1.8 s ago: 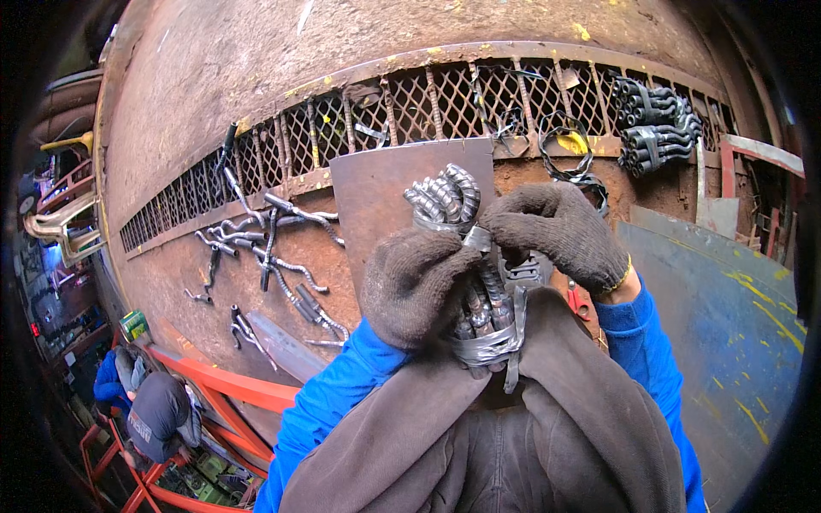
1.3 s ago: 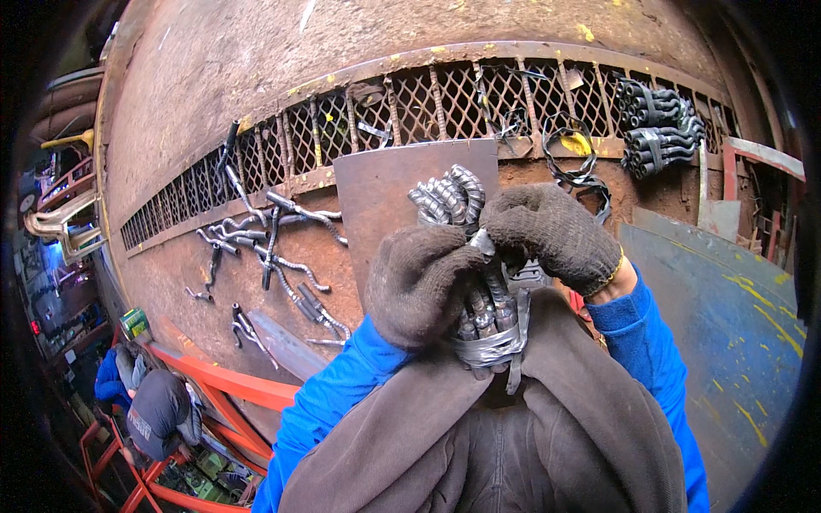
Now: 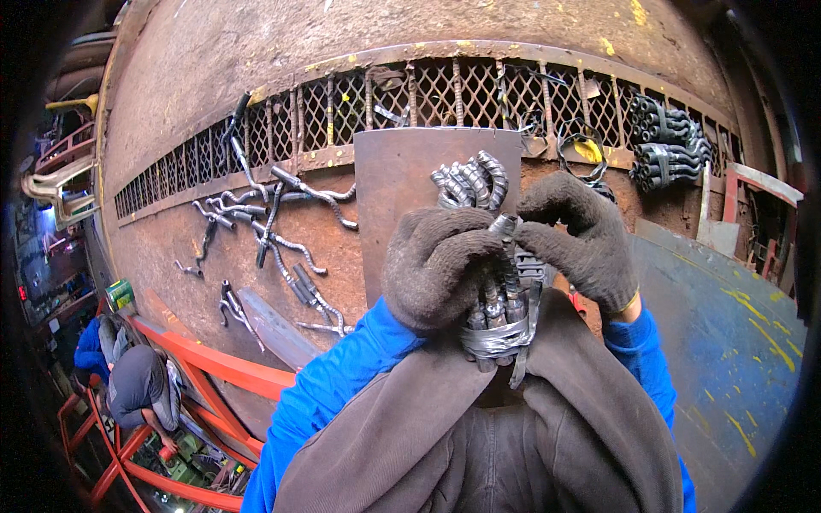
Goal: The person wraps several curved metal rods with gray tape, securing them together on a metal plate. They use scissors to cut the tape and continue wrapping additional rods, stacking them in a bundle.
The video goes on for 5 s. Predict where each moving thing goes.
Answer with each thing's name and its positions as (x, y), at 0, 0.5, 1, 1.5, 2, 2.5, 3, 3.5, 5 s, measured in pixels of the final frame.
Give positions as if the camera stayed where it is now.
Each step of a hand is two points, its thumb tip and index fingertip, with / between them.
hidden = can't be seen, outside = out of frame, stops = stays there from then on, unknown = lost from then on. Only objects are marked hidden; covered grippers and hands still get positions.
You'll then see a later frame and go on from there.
left hand: (475, 265)/(497, 231) (472, 265)/(491, 232) (473, 265)/(493, 236) (471, 264)/(493, 236) (466, 263)/(491, 238) (469, 263)/(497, 236) (460, 272)/(496, 240) (467, 260)/(493, 236) (473, 276)/(489, 248)
right hand: (523, 235)/(524, 207) (510, 258)/(513, 225) (512, 223)/(503, 204) (509, 219)/(498, 218) (520, 199)/(509, 194) (514, 229)/(503, 223) (514, 241)/(501, 226) (506, 233)/(516, 225) (515, 230)/(507, 226)

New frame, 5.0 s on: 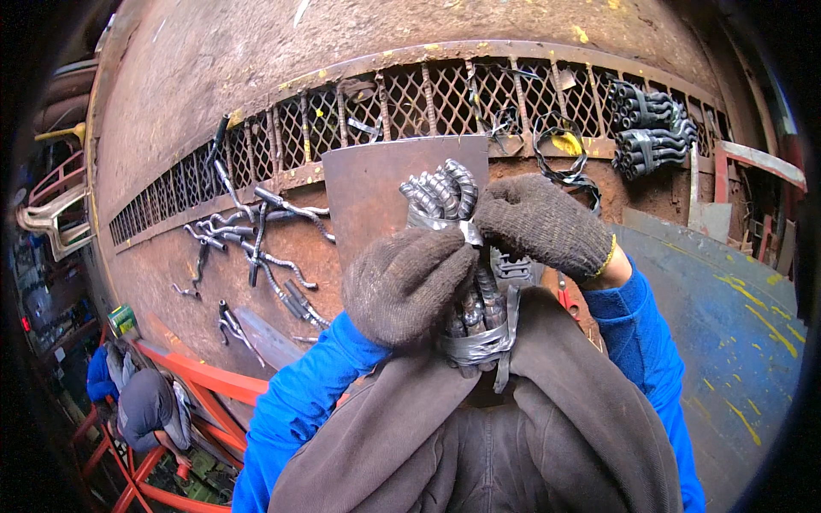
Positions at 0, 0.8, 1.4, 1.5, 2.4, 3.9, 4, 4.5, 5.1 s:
left hand: (450, 283)/(463, 255) (456, 262)/(459, 236) (453, 263)/(457, 225) (455, 260)/(458, 221) (460, 267)/(468, 234) (455, 265)/(450, 240) (456, 271)/(453, 242) (454, 278)/(450, 240) (466, 267)/(452, 240)
right hand: (489, 235)/(482, 231) (494, 245)/(495, 214) (485, 239)/(482, 217) (481, 240)/(482, 215) (487, 229)/(482, 198) (473, 234)/(479, 223) (471, 235)/(478, 226) (474, 227)/(482, 218) (483, 231)/(481, 220)

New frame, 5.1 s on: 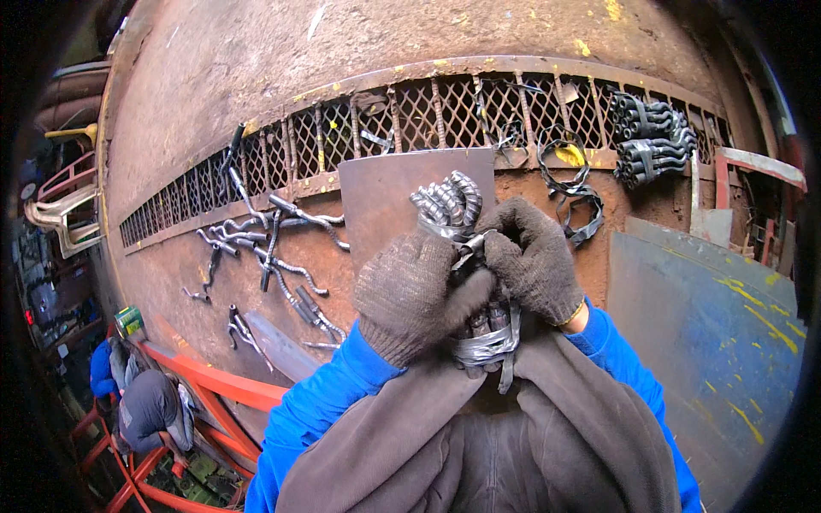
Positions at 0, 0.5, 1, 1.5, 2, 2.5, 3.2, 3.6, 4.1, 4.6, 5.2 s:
taped bundle of curved metal rods: (473, 274) (472, 273) (473, 272) (471, 273) (469, 273) (468, 277) (472, 274) (478, 279) (464, 277) (491, 270) (647, 188)
left hand: (472, 272)/(459, 246) (466, 277)/(457, 260) (464, 269)/(450, 265) (458, 272)/(447, 268) (437, 284)/(470, 246) (436, 264)/(454, 273) (457, 259)/(461, 248) (466, 253)/(479, 236) (400, 255)/(406, 252) (478, 286)/(465, 261) (420, 216)/(420, 202)
right hand: (488, 239)/(486, 228) (483, 258)/(485, 233) (481, 262)/(487, 236) (483, 255)/(482, 228) (479, 239)/(483, 229) (481, 255)/(460, 251) (469, 276)/(463, 257) (479, 273)/(468, 253) (482, 256)/(505, 236) (481, 299)/(500, 255) (646, 160)/(613, 159)

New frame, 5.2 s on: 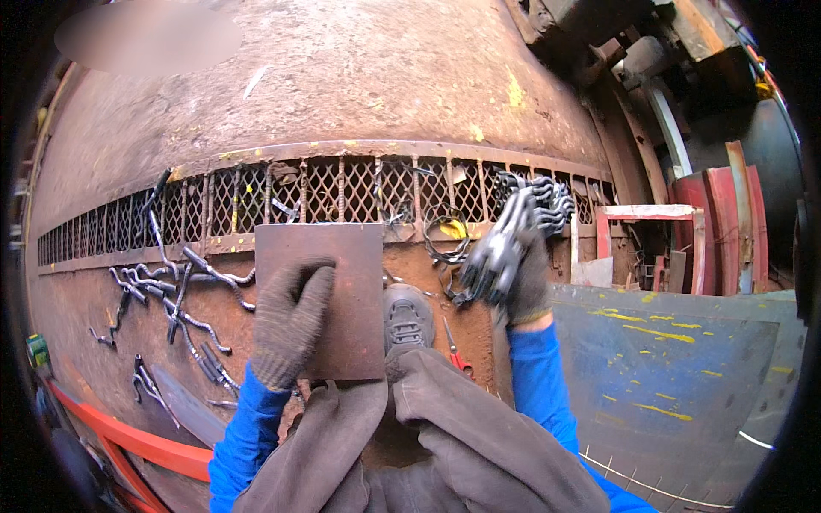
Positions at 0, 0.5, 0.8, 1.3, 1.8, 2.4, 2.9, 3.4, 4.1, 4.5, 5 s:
taped bundle of curved metal rods: (503, 246) (545, 196) (551, 202) (532, 200) stops
curved metal rod with sleeve: (222, 372) (222, 372) (222, 372) (222, 372) (230, 379) (181, 358) (302, 324) (347, 329) (323, 287) stops
curved metal rod with sleeve: (195, 353) (195, 353) (195, 353) (195, 353) (195, 353) (141, 350) (277, 283) (214, 268) (263, 319) (288, 311) (523, 189)
curved metal rod with sleeve: hidden (254, 405) (254, 405) (254, 405) (249, 406) (132, 364) (243, 298) (180, 324) (250, 344) (265, 326) (307, 344)
left hand: (326, 277)/(326, 265) (246, 283)/(246, 272) (244, 293)/(239, 287) (228, 372)/(203, 373) (245, 379)/(224, 379) (156, 342)/(164, 340) (289, 296)/(293, 278) (185, 267)/(224, 256) (249, 307)/(269, 298) (276, 303)/(298, 300) (320, 351)/(313, 335)
right hand: (523, 228)/(494, 230) (561, 181)/(570, 177) (562, 188)/(563, 176) (506, 152)/(526, 142) (480, 176)/(479, 162) (390, 268)/(384, 243) (329, 348)/(323, 313) (364, 282)/(353, 294) (382, 298)/(388, 278) (360, 397)/(334, 315) (501, 188)/(488, 168)

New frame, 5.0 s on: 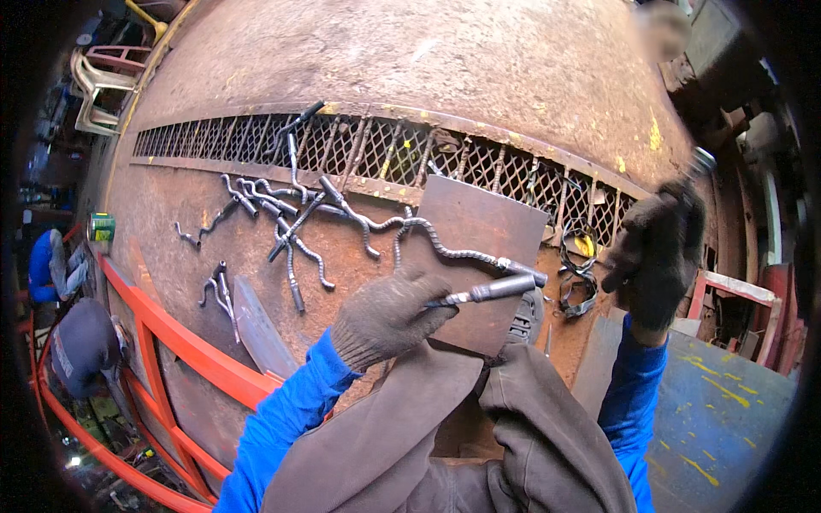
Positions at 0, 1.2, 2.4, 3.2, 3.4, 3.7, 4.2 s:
curved metal rod with sleeve: (464, 254) (464, 254) (478, 268) (466, 270) stops
curved metal rod with sleeve: (667, 218) (492, 232) (482, 256) (470, 259) stops
curved metal rod with sleeve: (449, 299) (467, 294) (472, 280) (465, 281) stops
curved metal rod with sleeve: (398, 250) (398, 250) (398, 250) (398, 250) (398, 250) (394, 260) (388, 178)
left hand: (450, 312)/(447, 295) (445, 292)/(436, 204) (437, 280)/(398, 212) (384, 322)/(366, 319) (403, 303)/(383, 300) (403, 295)/(388, 293) (400, 261)/(412, 249)
right hand: (658, 210)/(648, 192) (535, 234)/(533, 206) (536, 286)/(552, 245) (593, 269)/(578, 252) (577, 275)/(577, 255) (609, 264)/(596, 246) (504, 256)/(490, 225)

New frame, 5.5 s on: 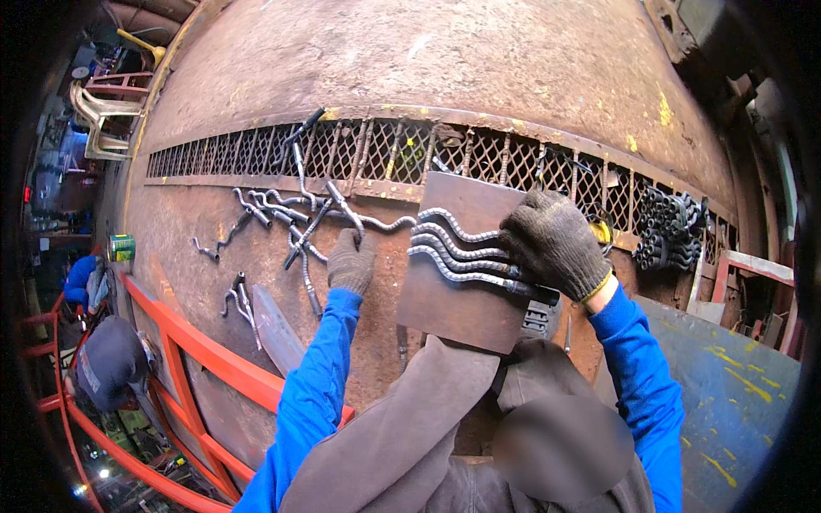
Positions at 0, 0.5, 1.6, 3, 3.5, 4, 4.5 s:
curved metal rod with sleeve: (349, 213) (320, 191) (499, 238) (492, 238) stops
curved metal rod with sleeve: (366, 221) (366, 221) hidden (370, 223) (319, 241) (484, 274) (487, 262)
left hand: (371, 237)/(362, 240) (349, 236)/(346, 236) (432, 235)/(438, 219) (382, 224)/(377, 220) (285, 245)/(295, 235) (442, 267)/(459, 278) (452, 257)/(436, 272)
right hand: (510, 239)/(518, 229) (505, 244)/(516, 231) (559, 273)/(574, 258) (599, 253)/(600, 265) (511, 306)/(519, 251) (559, 296)/(558, 272) (553, 292)/(566, 271)

